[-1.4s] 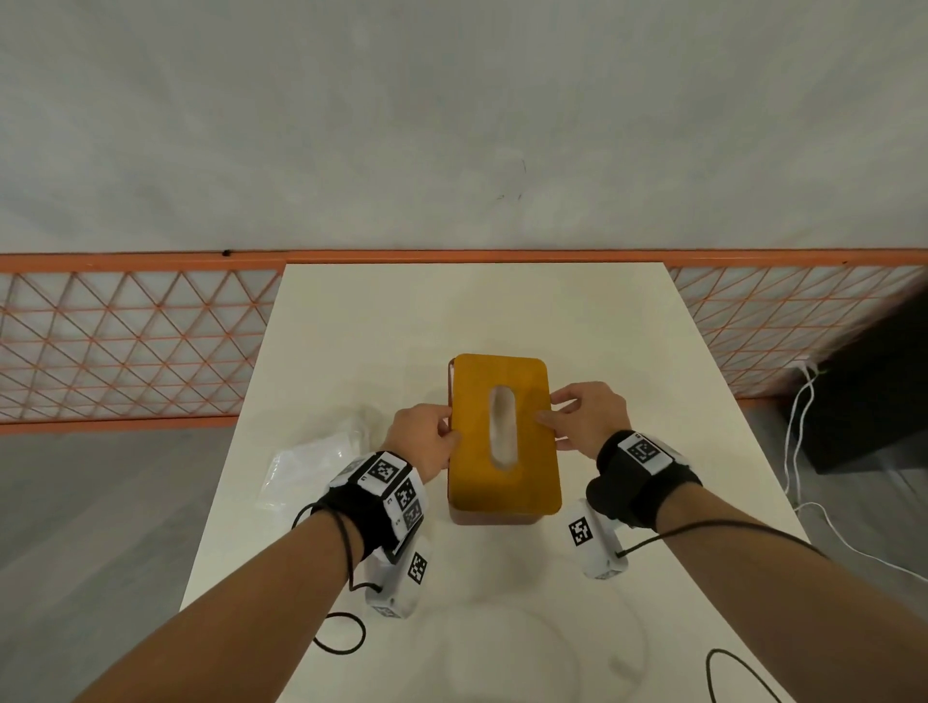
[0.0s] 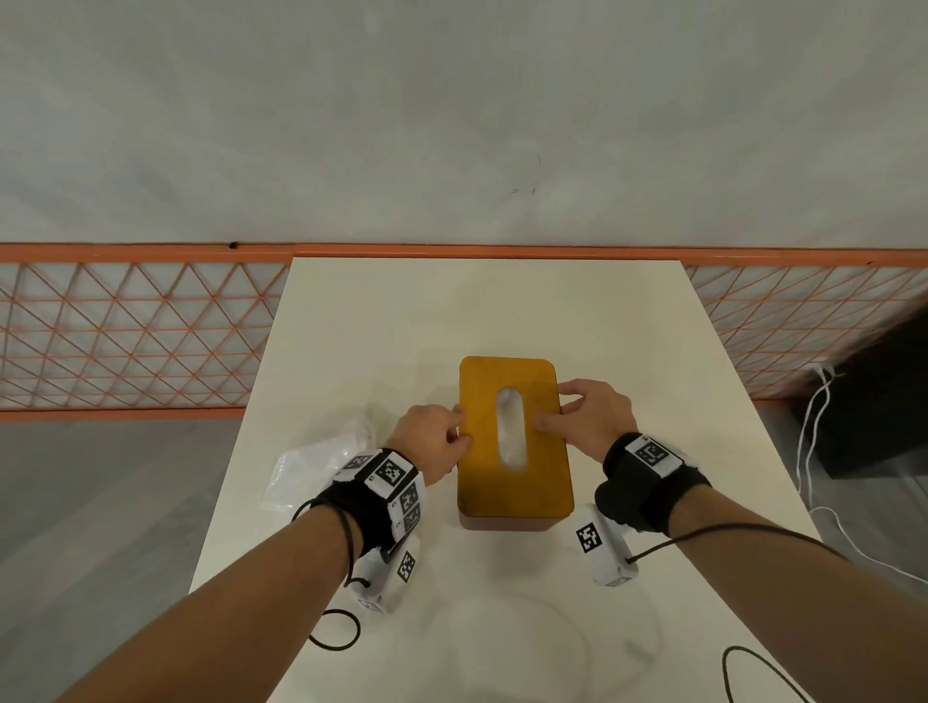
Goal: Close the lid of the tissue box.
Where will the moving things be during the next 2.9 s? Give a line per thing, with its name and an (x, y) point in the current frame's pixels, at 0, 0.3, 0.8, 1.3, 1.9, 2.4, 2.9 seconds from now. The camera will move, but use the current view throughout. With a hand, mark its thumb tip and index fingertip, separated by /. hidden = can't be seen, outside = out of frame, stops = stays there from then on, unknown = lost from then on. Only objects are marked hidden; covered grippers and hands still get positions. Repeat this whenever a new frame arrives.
left hand: (467, 431)/(467, 416) (460, 445)/(465, 413) (469, 461)/(472, 408) (488, 465)/(471, 405) (490, 476)/(472, 408) (504, 486)/(482, 409) (509, 518)/(488, 422)
right hand: (529, 415)/(556, 388) (497, 398)/(515, 340) (455, 372)/(484, 369) (456, 369)/(479, 369) (501, 412)/(548, 354) (514, 421)/(562, 359) (560, 508)/(557, 411)

